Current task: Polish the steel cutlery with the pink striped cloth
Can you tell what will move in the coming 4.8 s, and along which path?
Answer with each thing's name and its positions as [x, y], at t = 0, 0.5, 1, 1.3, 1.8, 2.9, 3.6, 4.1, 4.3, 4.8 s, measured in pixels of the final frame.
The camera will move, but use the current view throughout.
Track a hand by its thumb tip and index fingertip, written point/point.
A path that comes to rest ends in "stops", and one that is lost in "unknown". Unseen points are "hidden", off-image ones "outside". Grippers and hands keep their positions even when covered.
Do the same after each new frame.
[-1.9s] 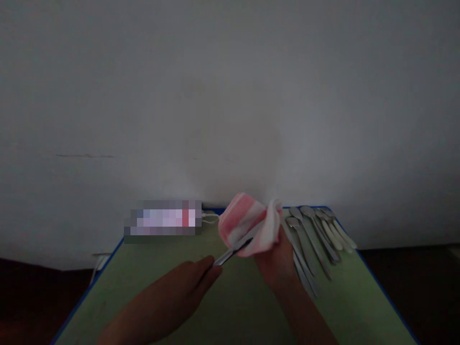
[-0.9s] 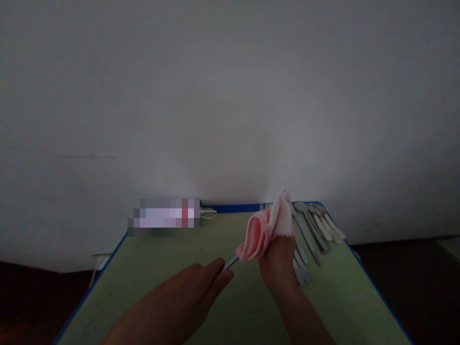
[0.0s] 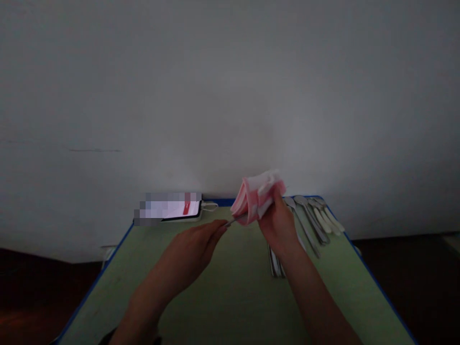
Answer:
steel table knife: [243, 215] [248, 217] [248, 214] [249, 217] [253, 216] [252, 221] [256, 229] [253, 226] [253, 226] [256, 230]
pink and white striped cloth: [257, 196] [266, 192] [260, 192] [275, 194] [281, 199] [280, 207] [290, 219] [292, 210] [298, 216] [285, 220]
left hand: [227, 231]/[231, 227] [223, 230]/[223, 247] [221, 228]/[224, 246] [221, 227]/[221, 246] [229, 227]/[228, 238] [237, 239]/[237, 230] [245, 245]/[246, 240] [237, 244]/[238, 235] [234, 245]/[234, 236] [244, 244]/[244, 236]
right hand: [277, 186]/[267, 184] [289, 182]/[279, 178] [286, 181]/[278, 176] [291, 182]/[279, 180] [292, 183]/[285, 190] [281, 190]/[282, 199] [294, 190]/[294, 206] [294, 188]/[295, 200] [301, 190]/[302, 203] [288, 193]/[287, 209]

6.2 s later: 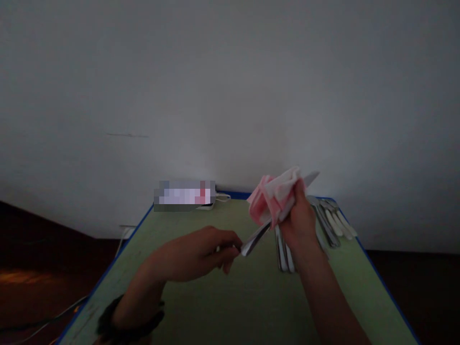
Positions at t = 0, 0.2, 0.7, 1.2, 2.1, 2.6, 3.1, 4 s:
steel table knife: [277, 215] [276, 217] [255, 209] [251, 208] [245, 212] [270, 216] [266, 206] [270, 199]
pink and white striped cloth: [273, 196] [270, 197] [256, 197] [248, 198] [244, 203] [285, 187] [263, 194] [265, 190]
left hand: [240, 252]/[242, 261] [244, 255]/[241, 260] [247, 230]/[244, 237] [245, 223]/[246, 235] [248, 226]/[242, 251] [245, 246]/[227, 268] [255, 225]/[243, 242] [253, 223]/[244, 243]
right hand: [299, 181]/[285, 181] [302, 181]/[282, 180] [278, 184]/[263, 182] [253, 197]/[247, 204] [254, 199]/[242, 216] [293, 184]/[291, 185] [276, 191]/[267, 201] [277, 192]/[264, 209]

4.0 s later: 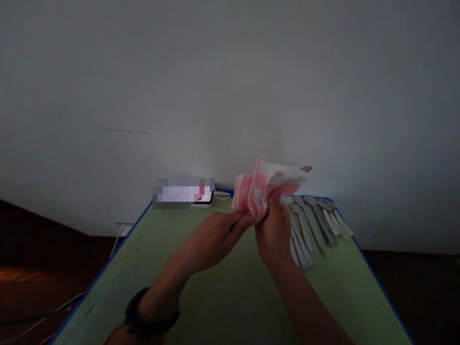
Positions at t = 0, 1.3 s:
steel table knife: [270, 197] [258, 204]
left hand: [253, 221]/[243, 241] [236, 221]/[225, 240]

